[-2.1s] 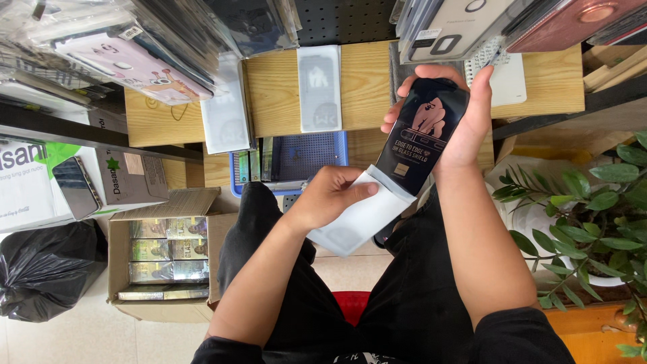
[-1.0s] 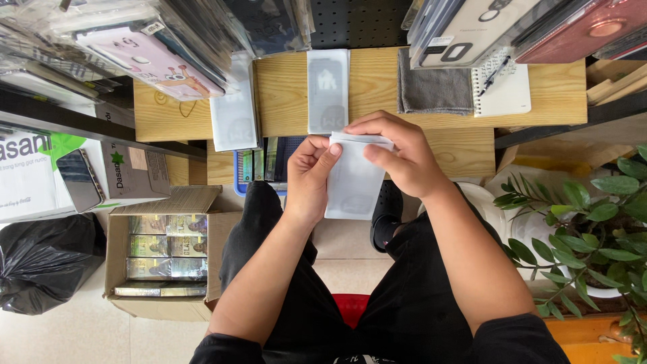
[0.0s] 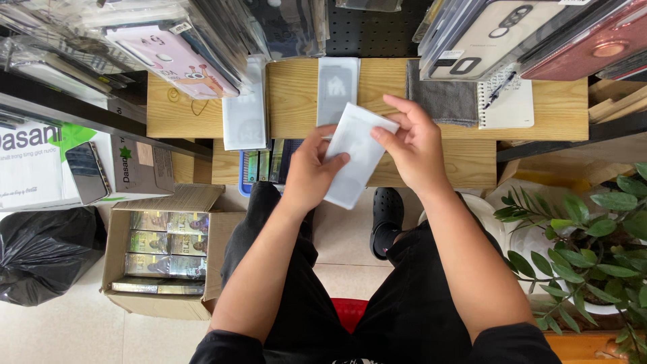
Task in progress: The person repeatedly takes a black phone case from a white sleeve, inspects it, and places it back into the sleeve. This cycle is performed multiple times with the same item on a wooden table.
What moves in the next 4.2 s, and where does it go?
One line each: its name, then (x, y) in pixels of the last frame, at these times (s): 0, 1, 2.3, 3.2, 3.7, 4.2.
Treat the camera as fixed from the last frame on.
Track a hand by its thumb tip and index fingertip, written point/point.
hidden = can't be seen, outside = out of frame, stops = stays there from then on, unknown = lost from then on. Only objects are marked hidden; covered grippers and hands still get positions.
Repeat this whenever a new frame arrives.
white translucent sleeve: (356, 155) (254, 83) (245, 110) stops
white translucent sleeve: (338, 87) (338, 87) (351, 101) (317, 140) (309, 170) (316, 164)
left hand: (348, 154)/(342, 130) (265, 112)/(239, 101) (355, 164)/(346, 130) (303, 128)/(306, 132) (277, 140)/(349, 145) (296, 135)/(351, 138)
right hand: (373, 132)/(382, 101) (337, 141)/(344, 123) (361, 125)/(371, 118) (331, 177)/(334, 178) (321, 200)/(323, 207) (328, 204)/(329, 202)

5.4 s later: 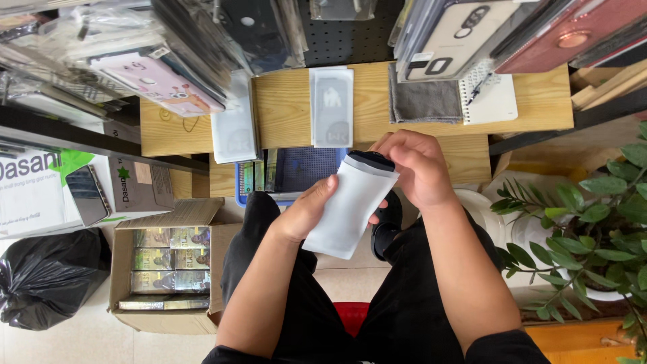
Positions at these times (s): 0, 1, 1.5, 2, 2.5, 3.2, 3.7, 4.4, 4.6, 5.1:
white translucent sleeve: (349, 207) (351, 219) (340, 225) (336, 234) (336, 238) (318, 214) (289, 179) (269, 169) (296, 167) (317, 171)
black screen protector with gorilla print: (372, 161) (444, 145) (375, 188) (361, 197) (351, 191) (337, 187) (313, 178) (298, 178) (324, 189) (340, 194)
left hand: (344, 187)/(372, 191) (361, 207)/(386, 203) (356, 171)/(390, 173) (341, 171)/(382, 180) (329, 160)/(376, 168) (315, 171)/(346, 161) (285, 156)/(329, 149) (254, 150)/(310, 130) (293, 167)/(339, 149) (321, 180)/(354, 175)
right hand: (396, 150)/(380, 151) (532, 106)/(482, 96) (425, 118)/(374, 133) (413, 132)/(364, 136) (401, 149)/(358, 130) (353, 197)/(341, 143) (325, 231)/(299, 191) (337, 191)/(334, 186) (357, 184)/(363, 181) (335, 216)/(329, 166)

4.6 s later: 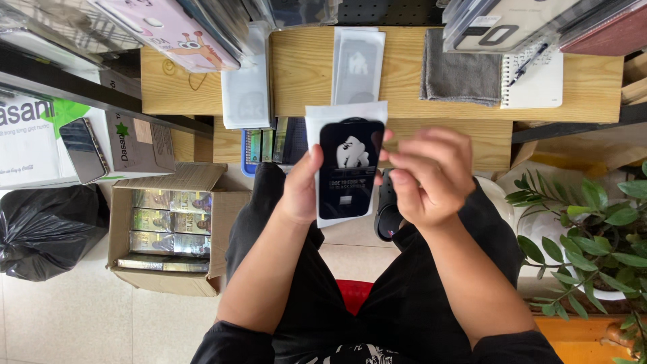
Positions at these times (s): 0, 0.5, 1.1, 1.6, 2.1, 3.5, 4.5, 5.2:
white translucent sleeve: (319, 142) (342, 148) (332, 137) (301, 124) (272, 89) (323, 114) (352, 128) (357, 127)
black screen protector with gorilla print: (349, 169) (365, 176) (359, 171) (334, 151) (302, 143) (346, 166) (356, 183) (360, 180)
left hand: (317, 141)/(369, 125) (345, 158)/(382, 155) (334, 143)/(380, 136) (300, 127)/(362, 128) (255, 108)/(324, 87) (311, 126)/(373, 131) (331, 145)/(380, 134) (333, 142)/(373, 143)
right hand: (387, 167)/(393, 164) (362, 201)/(360, 144) (396, 157)/(400, 148) (336, 212)/(320, 157) (314, 257)/(289, 213) (347, 195)/(349, 131) (370, 210)/(351, 151) (361, 206)/(342, 145)

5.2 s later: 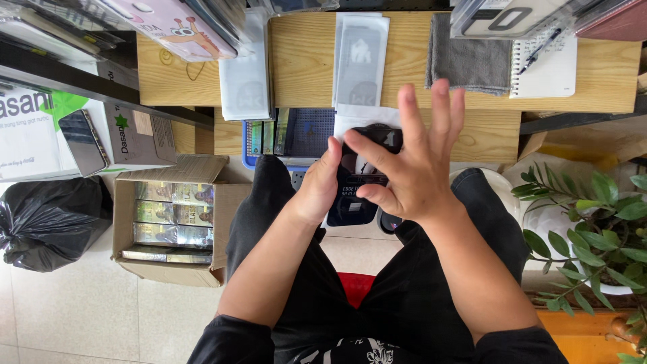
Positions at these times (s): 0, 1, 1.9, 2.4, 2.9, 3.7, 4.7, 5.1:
white translucent sleeve: (359, 118) (345, 101) (309, 80) (286, 74) (285, 82) (292, 96) (290, 99) (318, 160)
black screen protector with gorilla print: (362, 174) (352, 171) (321, 149) (307, 133) (306, 133) (314, 135) (316, 139) (330, 139)
left hand: (333, 135)/(375, 135) (320, 122)/(380, 126) (291, 102)/(348, 104) (274, 97)/(317, 82) (270, 104)/(308, 85) (274, 113)/(316, 99) (271, 112)/(315, 98) (293, 105)/(308, 80)
right hand: (362, 201)/(343, 138) (391, 170)/(380, 107) (363, 210)/(341, 145) (363, 232)/(336, 169) (360, 226)/(343, 166) (326, 229)/(306, 181) (331, 233)/(311, 187) (357, 239)/(324, 192)

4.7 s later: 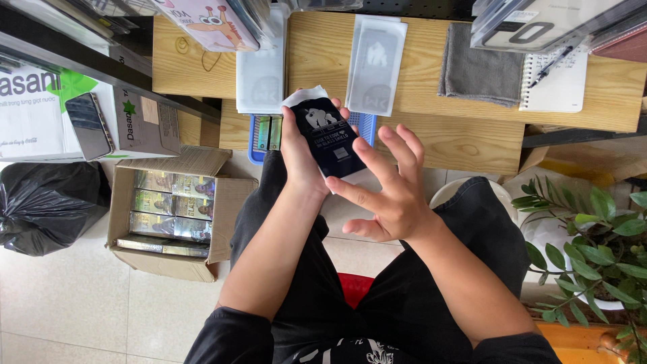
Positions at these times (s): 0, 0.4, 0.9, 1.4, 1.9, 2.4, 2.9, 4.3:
white translucent sleeve: (306, 96) (333, 158) (379, 142) (390, 145) (385, 141) (344, 130) (340, 127) (371, 134)
black screen protector with gorilla print: (330, 138) (346, 138) (383, 188) (399, 178) (393, 166) (449, 147) (445, 154) (438, 153)
left hand: (287, 108)/(331, 97) (315, 102)/(329, 79) (381, 167)/(397, 104) (409, 215)/(393, 101) (414, 193)/(372, 90) (361, 138)/(356, 90) (346, 128)/(347, 88) (379, 138)/(392, 110)
right hand: (345, 231)/(327, 184) (373, 238)/(340, 189) (416, 205)/(369, 160) (460, 176)/(401, 138) (384, 171)/(396, 111) (504, 119)/(443, 82) (509, 122)/(453, 82) (489, 116)/(442, 90)

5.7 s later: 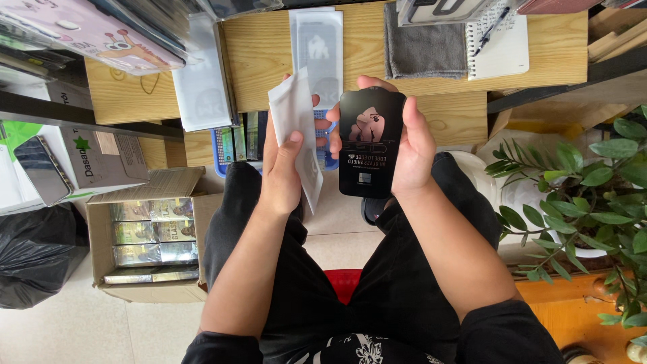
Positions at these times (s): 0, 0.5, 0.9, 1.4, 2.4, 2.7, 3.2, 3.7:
white translucent sleeve: (296, 131) (297, 133) (296, 133) (297, 133) (343, 148) (349, 149) (303, 127) (341, 130)
black screen protector with gorilla print: (370, 143) (367, 144) (368, 136) (368, 138) (388, 116) (414, 103) (390, 119) (355, 111)
left hand: (300, 129)/(289, 83) (304, 128)/(305, 89) (298, 130)/(296, 83) (298, 131)/(294, 83) (377, 161)/(329, 121) (385, 170)/(335, 120) (309, 130)/(294, 95) (351, 155)/(335, 103)
right hand: (412, 101)/(361, 79) (408, 103)/(356, 83) (406, 86)/(359, 75) (406, 92)/(358, 78) (433, 74)/(383, 51) (472, 59)/(420, 27) (430, 95)/(386, 60) (345, 118)/(353, 78)

